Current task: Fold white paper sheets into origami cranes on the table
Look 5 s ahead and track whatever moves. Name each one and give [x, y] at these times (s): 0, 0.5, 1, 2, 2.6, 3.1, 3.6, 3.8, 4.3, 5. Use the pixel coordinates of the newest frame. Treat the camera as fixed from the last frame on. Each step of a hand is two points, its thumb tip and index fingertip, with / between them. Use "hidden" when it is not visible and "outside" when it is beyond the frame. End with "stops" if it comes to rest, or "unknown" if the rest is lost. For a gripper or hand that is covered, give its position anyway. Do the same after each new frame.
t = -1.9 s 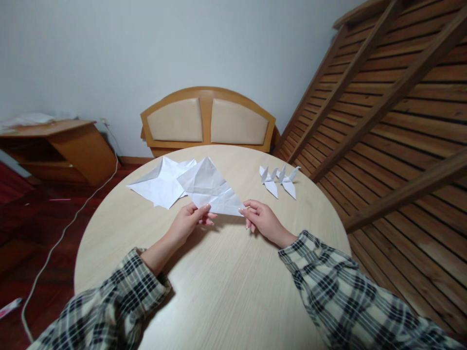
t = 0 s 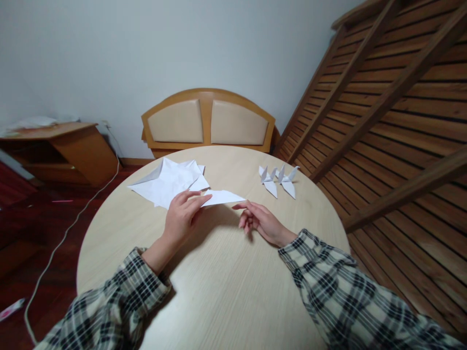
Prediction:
white origami paper sheet: [217, 197] [204, 199] [217, 210] [215, 201] [217, 200] [216, 199] [215, 200] [215, 200] [215, 200] [227, 216]
left hand: [202, 207]/[212, 198] [191, 193]/[193, 199] [206, 202]/[208, 205] [212, 209]/[212, 206] [213, 209]/[215, 205] [218, 214]/[216, 207] [217, 212]/[216, 209] [216, 211]/[216, 210] [216, 211]/[215, 209] [221, 223]/[222, 225]
right hand: [244, 201]/[233, 210] [240, 208]/[235, 202] [236, 228]/[235, 193] [241, 211]/[235, 211] [244, 202]/[248, 206] [244, 203]/[249, 205] [243, 204]/[249, 205] [243, 204]/[250, 205] [242, 206]/[247, 204] [234, 221]/[233, 217]

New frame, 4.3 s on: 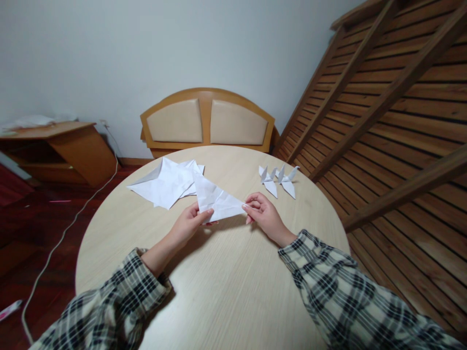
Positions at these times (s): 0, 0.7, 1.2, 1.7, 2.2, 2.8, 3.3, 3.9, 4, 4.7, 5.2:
white origami paper sheet: [215, 200] [227, 216] [230, 222] [233, 214] [233, 214] [229, 199] [233, 212] [233, 213] [232, 213] [223, 205] [218, 198]
left hand: [216, 211]/[215, 209] [221, 224]/[222, 225] [224, 227]/[223, 231] [223, 223]/[220, 230] [225, 228]/[214, 239] [220, 216]/[215, 227] [232, 237]/[231, 245] [228, 226]/[222, 248] [227, 225]/[220, 248] [220, 218]/[214, 237] [213, 210]/[214, 225]
right hand: [242, 206]/[247, 204] [234, 222]/[233, 217] [233, 221]/[244, 228] [239, 209]/[246, 220] [241, 206]/[245, 215] [235, 223]/[238, 229] [228, 229]/[239, 244] [230, 223]/[237, 241] [230, 221]/[237, 239] [242, 205]/[246, 225] [248, 200]/[247, 220]

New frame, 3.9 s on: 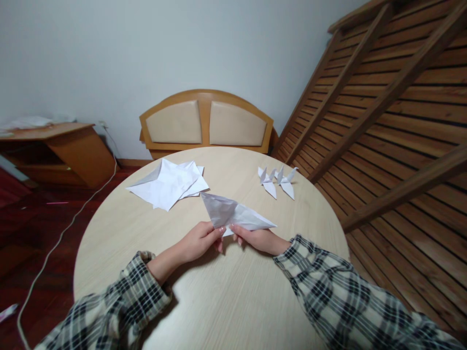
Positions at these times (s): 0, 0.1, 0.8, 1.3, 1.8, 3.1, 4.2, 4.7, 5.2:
white origami paper sheet: [232, 214] [231, 214] [223, 207] [217, 200] [216, 194] [227, 221] [237, 225] [238, 224] [244, 213]
left hand: [228, 227]/[222, 250] [227, 227]/[220, 249] [219, 220]/[213, 239] [213, 212]/[214, 227] [205, 203]/[207, 212] [213, 212]/[209, 225] [218, 218]/[215, 229] [218, 215]/[218, 220] [235, 236]/[236, 209]
right hand: [229, 224]/[236, 242] [230, 223]/[236, 240] [242, 206]/[245, 226] [247, 201]/[246, 221] [244, 207]/[238, 228] [236, 217]/[236, 220] [234, 228]/[229, 223] [237, 225]/[230, 221] [242, 216]/[238, 193]

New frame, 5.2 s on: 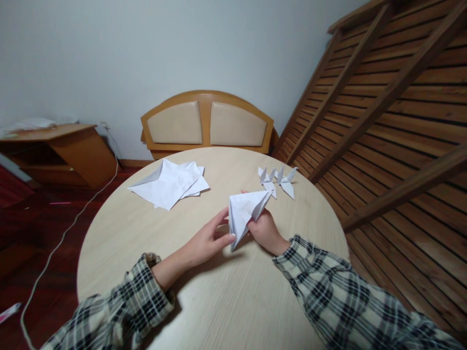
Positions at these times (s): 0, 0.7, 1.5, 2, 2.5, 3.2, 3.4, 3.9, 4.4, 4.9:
white origami paper sheet: [244, 212] [236, 214] [223, 227] [223, 225] [226, 220] [227, 217] [223, 215] [225, 213] [226, 211] [224, 209]
left hand: [235, 235]/[236, 208] [225, 231]/[232, 203] [221, 221]/[220, 204] [219, 217]/[219, 208] [219, 214]/[221, 208] [213, 218]/[218, 205] [209, 217]/[215, 202] [211, 216]/[215, 208] [212, 215]/[217, 206] [211, 215]/[215, 202]

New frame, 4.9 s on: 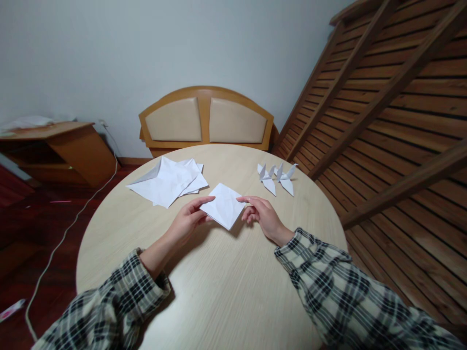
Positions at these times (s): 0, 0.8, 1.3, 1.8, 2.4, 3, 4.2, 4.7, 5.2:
white origami paper sheet: [223, 206] [224, 212] [222, 215] [223, 216] [225, 207] [219, 204] stops
left hand: [210, 213]/[214, 199] [212, 207]/[209, 193] [212, 206]/[211, 201] [213, 207]/[212, 205] [215, 209]/[213, 203] [216, 209]/[211, 218] [217, 210]/[213, 213] stops
right hand: [246, 198]/[237, 201] [238, 204]/[237, 194] [236, 209]/[236, 206] [237, 206]/[239, 209] stops

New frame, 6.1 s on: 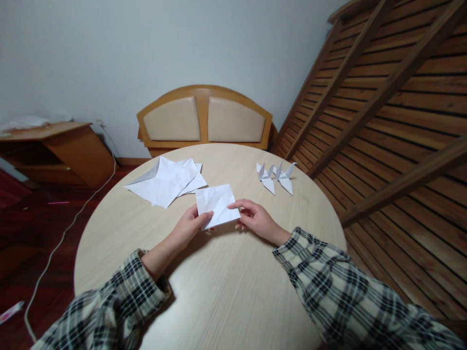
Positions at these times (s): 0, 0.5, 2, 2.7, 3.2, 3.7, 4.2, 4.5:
white origami paper sheet: [217, 205] [217, 205] [225, 205] [225, 206] [228, 203] [230, 202] [223, 209] [221, 211]
left hand: [215, 213]/[215, 209] [218, 215]/[215, 207] [224, 220]/[221, 219] [224, 219]/[221, 224] [223, 219]/[221, 222] [224, 221]/[224, 223] [224, 221]/[220, 227] [223, 221]/[220, 226]
right hand: [235, 215]/[227, 209] [234, 216]/[227, 212] [235, 207]/[242, 207] [235, 207]/[243, 206] [240, 202]/[247, 203] [242, 199]/[249, 201] [237, 206]/[244, 205] [235, 208]/[244, 204]

